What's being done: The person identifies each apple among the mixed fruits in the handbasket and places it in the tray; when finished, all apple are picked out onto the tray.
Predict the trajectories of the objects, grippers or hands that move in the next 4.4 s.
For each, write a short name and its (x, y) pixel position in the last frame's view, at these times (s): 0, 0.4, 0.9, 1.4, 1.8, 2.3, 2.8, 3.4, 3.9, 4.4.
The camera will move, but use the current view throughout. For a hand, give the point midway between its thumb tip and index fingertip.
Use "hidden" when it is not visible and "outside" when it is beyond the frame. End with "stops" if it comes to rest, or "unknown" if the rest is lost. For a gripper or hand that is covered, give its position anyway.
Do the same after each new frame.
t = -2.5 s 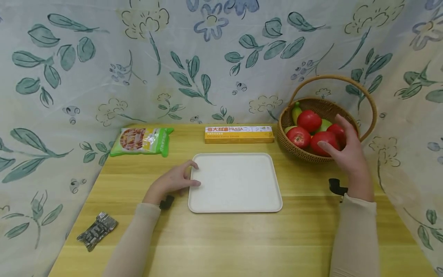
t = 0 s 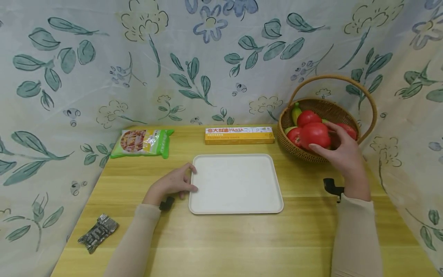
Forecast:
red apple: (315, 137) (290, 140) (243, 151) (216, 158) (208, 161) stops
right hand: (322, 132) (293, 135) (240, 149) (213, 157) (206, 160) (203, 162) (205, 159) (262, 129) (308, 121) (309, 126)

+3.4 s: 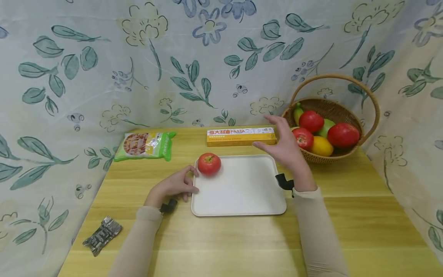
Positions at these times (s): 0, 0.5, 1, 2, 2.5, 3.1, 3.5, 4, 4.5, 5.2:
red apple: (302, 138) (302, 138) (302, 138) (301, 142) (301, 143) (303, 141) (309, 134) (307, 127) (289, 132) (263, 155)
right hand: (263, 129) (309, 121) (311, 126) (302, 136) (302, 137) (305, 136) (313, 131) (312, 124) (298, 121) (264, 150)

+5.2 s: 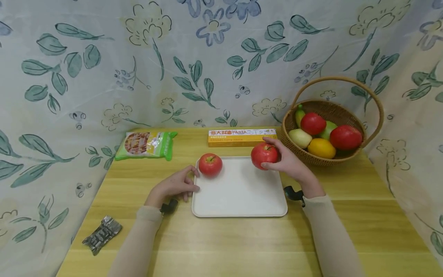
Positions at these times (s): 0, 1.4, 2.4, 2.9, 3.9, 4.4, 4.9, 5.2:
red apple: (265, 156) (262, 165) stops
right hand: (266, 151) (263, 164) (325, 129) (345, 124) (347, 130) (348, 129) stops

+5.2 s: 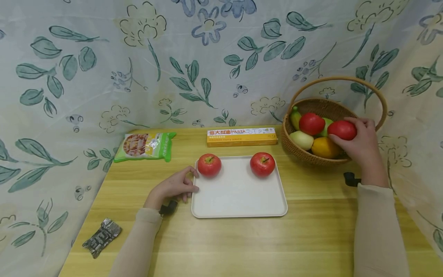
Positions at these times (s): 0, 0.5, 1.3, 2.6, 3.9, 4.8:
red apple: (342, 132) (337, 133) (287, 144) (215, 193) (212, 198) (212, 198)
right hand: (345, 125) (340, 123) (294, 140) (215, 190) (216, 191) (311, 114)

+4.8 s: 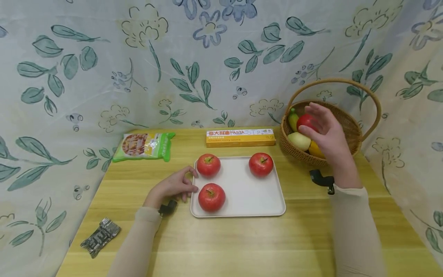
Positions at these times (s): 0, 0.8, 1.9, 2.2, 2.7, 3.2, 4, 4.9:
red apple: (308, 125) (308, 125) (308, 129) (308, 129) (308, 129) (307, 128) (311, 119) (276, 160)
right hand: (309, 116) (322, 103) (314, 116) (313, 117) (311, 118) (309, 120) (313, 109) (278, 155)

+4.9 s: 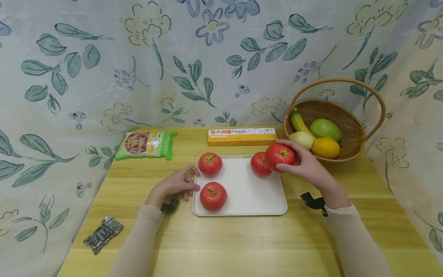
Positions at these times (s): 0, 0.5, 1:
red apple: (280, 157) (265, 188) (266, 195)
right hand: (281, 153) (265, 186) (266, 195)

